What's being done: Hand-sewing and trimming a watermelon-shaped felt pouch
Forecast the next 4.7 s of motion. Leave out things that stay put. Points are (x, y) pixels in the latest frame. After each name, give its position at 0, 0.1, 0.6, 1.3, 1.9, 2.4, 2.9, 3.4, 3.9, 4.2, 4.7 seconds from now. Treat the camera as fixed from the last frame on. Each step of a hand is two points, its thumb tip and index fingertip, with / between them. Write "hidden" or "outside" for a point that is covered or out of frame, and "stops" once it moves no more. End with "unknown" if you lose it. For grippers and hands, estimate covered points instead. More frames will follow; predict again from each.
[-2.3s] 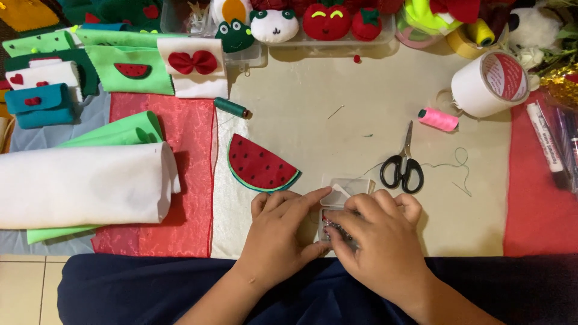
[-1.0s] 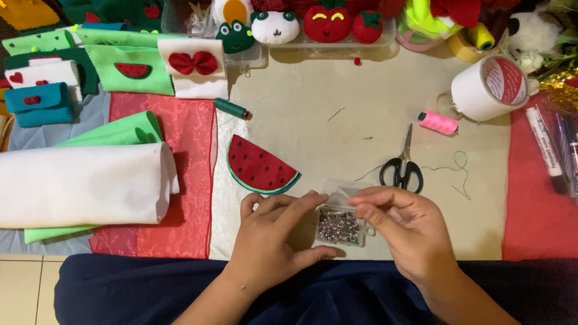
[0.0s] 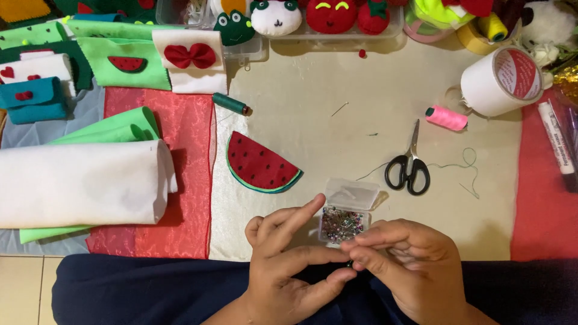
watermelon-shaped felt pouch: (259, 165) (259, 165) (259, 165) (259, 165) (259, 165) (259, 159) (259, 161) (258, 163) (332, 267) outside outside
left hand: (356, 272)/(348, 259) (354, 272)/(349, 260) (350, 277)/(344, 265) (347, 272)/(343, 259) (319, 234)/(313, 223) (295, 196)/(293, 152) (251, 164)/(220, 132) (251, 159)/(243, 159) (291, 293)/(306, 225) outside outside
right hand: (362, 260)/(362, 244) (360, 259)/(362, 243) (354, 263)/(357, 236) (349, 258)/(349, 227) (371, 225)/(357, 214) (325, 167)/(303, 150) (290, 171)/(288, 151) (283, 174)/(272, 159) (377, 245)/(365, 231) outside outside

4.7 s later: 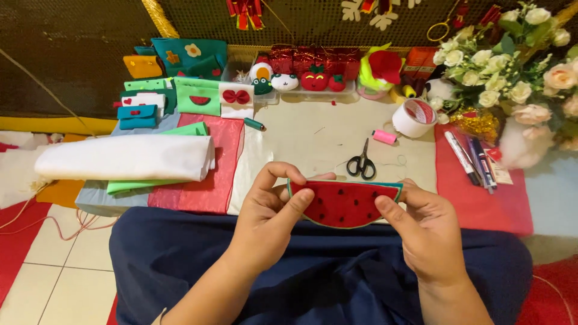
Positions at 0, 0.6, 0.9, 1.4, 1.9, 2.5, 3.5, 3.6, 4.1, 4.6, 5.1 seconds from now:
watermelon-shaped felt pouch: (344, 203) (357, 203) (337, 197) (342, 200) (350, 209) (349, 208) (350, 221) (350, 221) (349, 225) (346, 225) (344, 224)
left hand: (309, 197)/(300, 181) (316, 226)/(321, 169) (316, 211)/(321, 197) (319, 213)/(325, 195) (321, 233)/(330, 208) (318, 231)/(328, 199) (312, 222)/(317, 189) (311, 221)/(316, 192) (311, 223)/(318, 204) (309, 218)/(315, 201) (308, 217)/(316, 199)
right hand: (381, 204)/(375, 204) (386, 215)/(382, 207) (395, 206)/(407, 186) (386, 213)/(392, 210) (398, 217)/(406, 214) (399, 217)/(408, 208) (396, 225)/(415, 229) (396, 225)/(416, 228) (397, 225)/(413, 211) (378, 224)/(388, 232) (381, 218)/(385, 223)

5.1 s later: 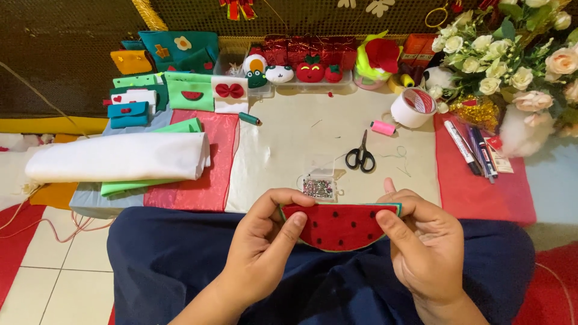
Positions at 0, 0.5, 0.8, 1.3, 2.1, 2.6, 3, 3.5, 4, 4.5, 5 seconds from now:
watermelon-shaped felt pouch: (340, 227) (341, 224) (344, 222) (339, 223) (314, 225) (300, 214) (296, 210) (300, 206) (301, 207) (303, 210) (301, 206)
thin sewing pin: hidden hidden hidden hidden hidden hidden (397, 202) (364, 238) (356, 230) (349, 233) hidden
left hand: (302, 220)/(311, 202) (301, 217)/(310, 188) (302, 223)/(309, 213) (291, 220)/(297, 213) (327, 234)/(325, 211) (325, 231)/(325, 205) (318, 231)/(319, 203) (323, 228)/(326, 210) (324, 229)/(328, 209) (327, 232)/(328, 211) (324, 228)/(326, 212)
right hand: (379, 219)/(383, 225) (381, 212)/(389, 227) (382, 205)/(384, 214) (378, 211)/(382, 220) (357, 227)/(366, 238) (377, 231)/(366, 190) (390, 232)/(381, 212) (379, 249)/(409, 238) (360, 245)/(377, 237) (351, 246)/(362, 236) (344, 247)/(362, 238)

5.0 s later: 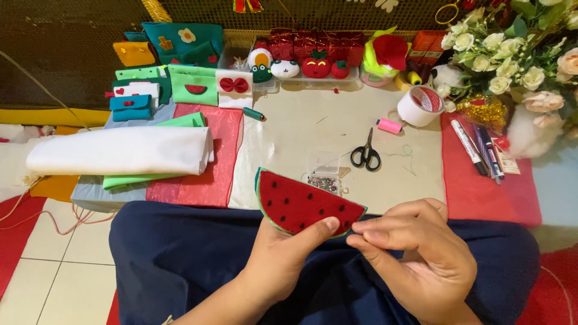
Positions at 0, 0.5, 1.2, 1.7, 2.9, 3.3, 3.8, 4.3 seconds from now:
watermelon-shaped felt pouch: (306, 204) (306, 203) (306, 199) (303, 200) (296, 210) (293, 211) (299, 211) (302, 211)
right hand: (350, 247)/(370, 238) (345, 241)/(363, 236) (363, 216)/(375, 207) (365, 209)/(368, 202) (359, 207)/(351, 204) (357, 212)/(353, 212) (360, 221)/(363, 217) (361, 217)/(362, 212)

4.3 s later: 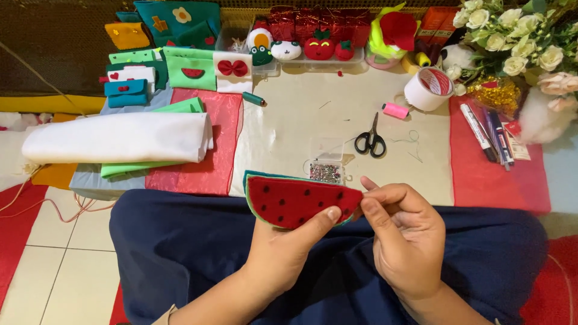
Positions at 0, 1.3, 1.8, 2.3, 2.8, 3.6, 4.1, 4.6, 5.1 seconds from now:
watermelon-shaped felt pouch: (302, 200) (308, 191) (272, 178) (272, 174) (293, 183) (302, 185) (307, 188) stops
left hand: (330, 218)/(331, 198) (320, 214)/(325, 198) (251, 180)/(267, 174) (252, 175)/(267, 172) (278, 189)/(290, 181) (285, 189)/(298, 181) (272, 188)/(300, 177) (268, 184)/(302, 172) (269, 184)/(300, 169)
right hand: (364, 206)/(365, 201) (354, 215)/(360, 196) (350, 177)/(354, 169) (316, 167)/(327, 158) (319, 162)/(323, 163) (309, 182)/(307, 159) (298, 173)/(299, 163) (299, 181)/(296, 170) (300, 179)/(297, 169)

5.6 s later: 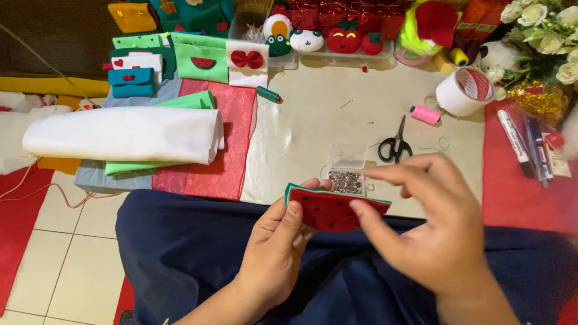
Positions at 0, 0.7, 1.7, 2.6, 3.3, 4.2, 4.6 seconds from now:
watermelon-shaped felt pouch: (334, 209) (345, 205) (347, 207) (351, 203) (353, 205) (351, 208) (357, 205)
left hand: (295, 206)/(318, 184) (297, 211)/(297, 179) (286, 202)/(290, 206) (296, 211)/(305, 213) (297, 230)/(312, 184) (316, 216)/(301, 216) (324, 223)/(342, 213)
right hand: (362, 206)/(369, 173) (385, 209)/(384, 200) (391, 199)/(385, 188) (399, 195)/(391, 180) (399, 203)/(397, 199) (380, 214)/(377, 196) (391, 206)/(383, 193)

